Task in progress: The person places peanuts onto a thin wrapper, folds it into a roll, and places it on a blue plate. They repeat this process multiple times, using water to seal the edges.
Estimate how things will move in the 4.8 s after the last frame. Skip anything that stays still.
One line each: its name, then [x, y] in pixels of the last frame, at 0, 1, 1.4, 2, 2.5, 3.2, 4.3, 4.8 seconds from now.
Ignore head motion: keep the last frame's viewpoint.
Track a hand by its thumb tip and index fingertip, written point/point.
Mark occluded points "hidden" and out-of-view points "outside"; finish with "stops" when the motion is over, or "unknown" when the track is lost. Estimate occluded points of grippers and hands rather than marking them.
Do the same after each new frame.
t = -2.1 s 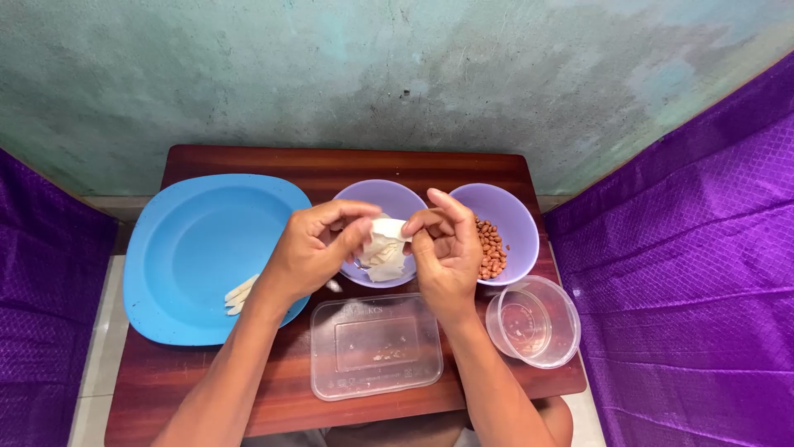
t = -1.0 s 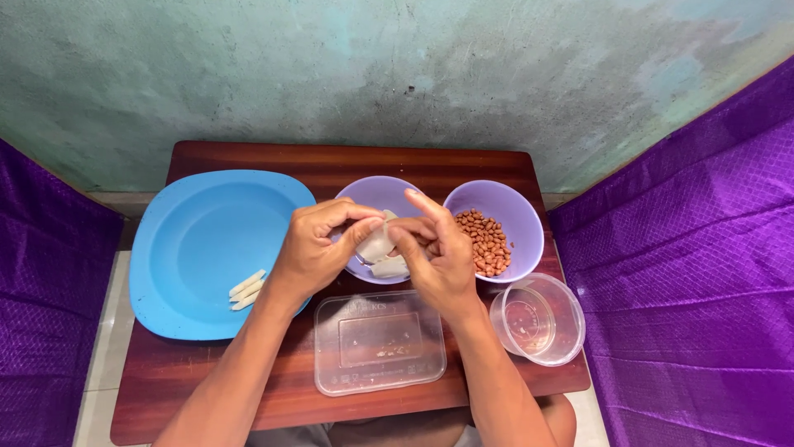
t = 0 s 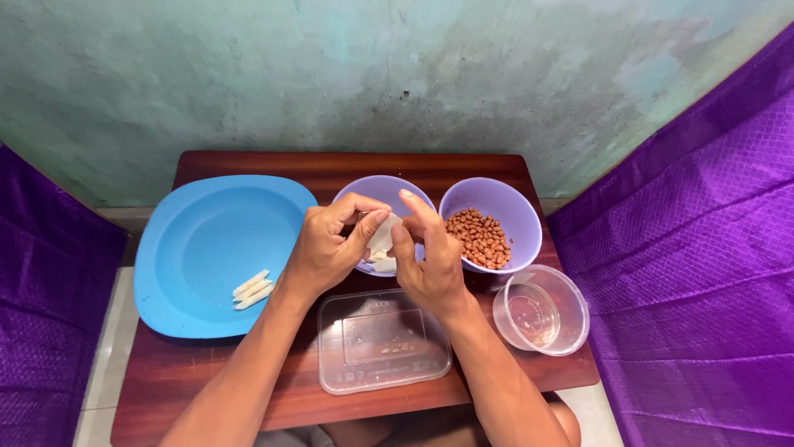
thin white pastry wrapper: [383, 235] [380, 235] [387, 231] [384, 237] [383, 240] [384, 231] [376, 328] [388, 322]
left hand: [384, 215]/[389, 214] [374, 213]/[386, 218] [378, 221]/[389, 215] [383, 217]/[394, 216] [383, 221]/[395, 211] [381, 244]/[377, 206] [363, 323]/[369, 308] [366, 319]/[375, 311]
right hand: [399, 226]/[406, 189] [400, 229]/[403, 190] [403, 228]/[410, 192] [403, 227]/[417, 194] [397, 234]/[408, 198] [405, 229]/[413, 189] [380, 333]/[381, 297] [428, 320]/[411, 285]

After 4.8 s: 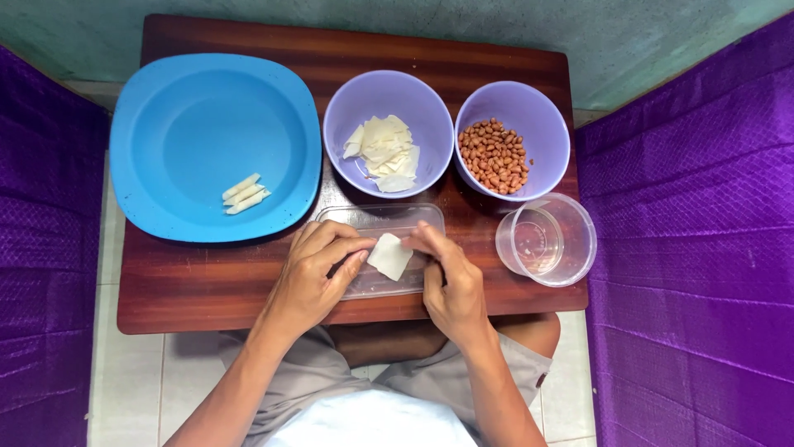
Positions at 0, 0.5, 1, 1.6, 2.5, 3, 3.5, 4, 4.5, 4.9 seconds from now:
left hand: [367, 253]/[377, 245] [386, 265]/[372, 261] [377, 263]/[369, 257] [381, 276]/[378, 258] [462, 189]/[470, 175] [465, 184]/[467, 174] [468, 184]/[473, 177] [465, 185]/[472, 171] [387, 273]/[392, 262] [383, 273]/[387, 268]
right hand: [433, 258]/[419, 221] [402, 264]/[411, 228] [402, 261]/[410, 226] [406, 257]/[405, 254] [476, 183]/[475, 141] [500, 158]/[484, 149] [526, 165]/[513, 163] [519, 161]/[520, 160] [421, 272]/[407, 266] [398, 269]/[392, 266]

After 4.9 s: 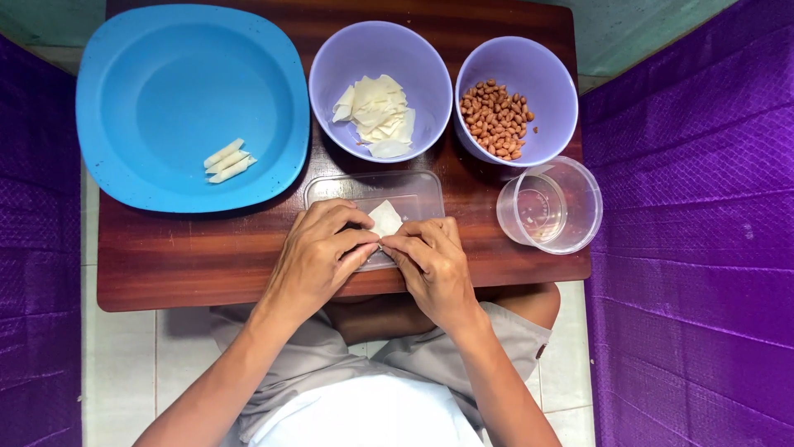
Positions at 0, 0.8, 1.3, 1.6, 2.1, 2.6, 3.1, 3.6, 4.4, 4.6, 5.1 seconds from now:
left hand: [372, 247]/[376, 242] [376, 240]/[376, 239] [376, 239]/[379, 229] [377, 238]/[379, 234] [375, 233]/[378, 229] [374, 229]/[378, 227] [375, 223]/[376, 223] [376, 220]/[377, 218] [377, 213]/[381, 208] [376, 212]/[378, 209] [370, 222]/[381, 205]
right hand: [387, 243]/[381, 240] [386, 237]/[383, 235] [386, 240]/[380, 235] [386, 234]/[381, 230] [385, 225]/[382, 225] [385, 225]/[381, 223] [386, 225]/[381, 222] [386, 222]/[383, 219] [386, 213]/[382, 211] [384, 214]/[381, 209] [396, 222]/[391, 231]

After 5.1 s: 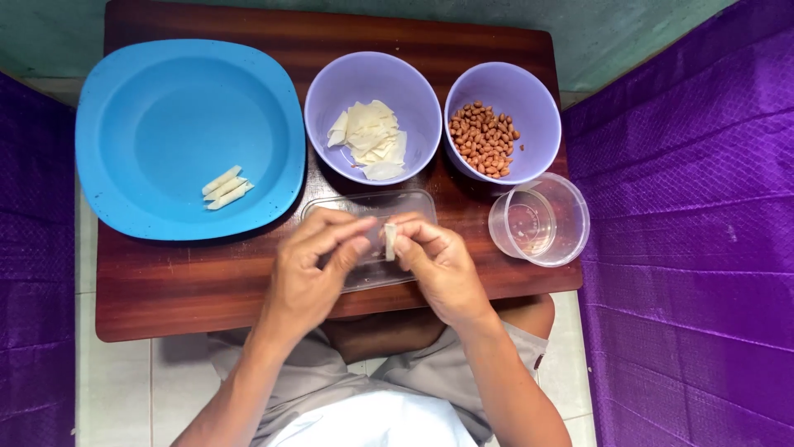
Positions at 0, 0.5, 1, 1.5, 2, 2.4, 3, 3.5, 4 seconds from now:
thin white pastry wrapper: [390, 241] [397, 253] [445, 246] [472, 243] [471, 242] [481, 256] [472, 258] [468, 258] [463, 258]
left hand: [369, 241]/[379, 223] [394, 258]/[401, 244] [448, 249]/[453, 254] [473, 243]/[478, 250] [472, 243]/[477, 254] [477, 254]/[482, 266] [474, 257]/[481, 271] [467, 256]/[476, 268] [464, 256]/[473, 268]
right hand: [394, 239]/[389, 248] [399, 249]/[394, 267] [554, 248]/[518, 237] [539, 224]/[517, 234] [571, 262]/[515, 240] [531, 297]/[487, 253] [508, 266]/[499, 255] [491, 275]/[479, 255] [492, 274]/[475, 251]

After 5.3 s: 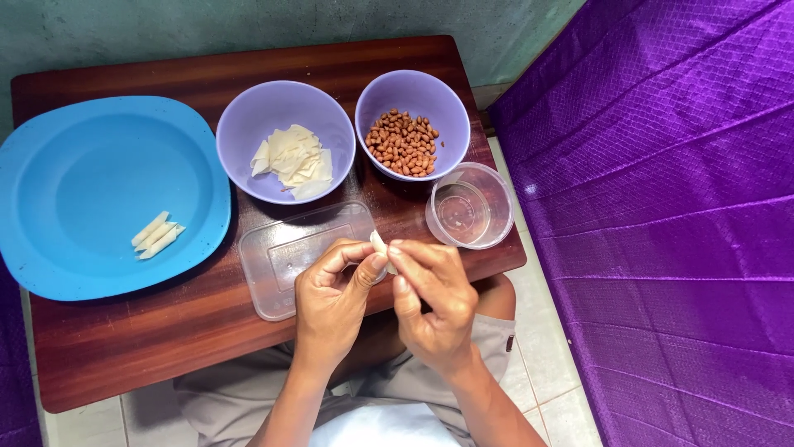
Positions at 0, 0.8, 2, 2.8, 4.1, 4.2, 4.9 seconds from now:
thin white pastry wrapper: [382, 251] [374, 255] [120, 232] [75, 313] [315, 278] [305, 283] [237, 314]
left hand: [386, 262]/[385, 257] [375, 266]/[378, 259] [38, 296]/[49, 287] [78, 331]/[48, 307] [279, 308]/[271, 283] [285, 319]/[278, 286] [193, 338]/[176, 319]
right hand: [394, 277]/[387, 250] [402, 287]/[388, 262] [124, 243]/[46, 201] [130, 314]/[72, 221] [328, 286]/[318, 210] [312, 299]/[316, 217] [261, 315]/[266, 265]

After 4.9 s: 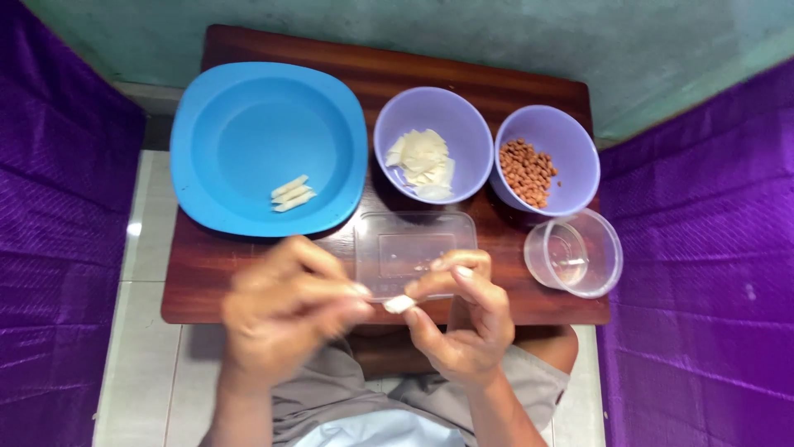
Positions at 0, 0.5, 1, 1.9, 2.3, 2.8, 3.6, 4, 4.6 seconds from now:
thin white pastry wrapper: [398, 304] [270, 186] [275, 186] [280, 189] stops
thin white pastry wrapper: hidden hidden hidden hidden hidden [416, 148] [429, 172] [414, 175] [430, 252]
left hand: [369, 315]/[363, 294] [230, 172]/[240, 147] [247, 175]/[256, 147] [367, 127]/[388, 106] [368, 132]/[385, 117] [377, 140]/[390, 125] [406, 169]/[414, 159] [399, 168]/[404, 160] [428, 244]/[432, 239]
right hand: [407, 310]/[452, 273] [293, 187]/[256, 143] [298, 187]/[260, 146] [404, 162]/[402, 148] [409, 156]/[404, 149] [421, 146]/[413, 139] [443, 177]/[438, 156] [460, 164]/[460, 139] [450, 250]/[457, 218]

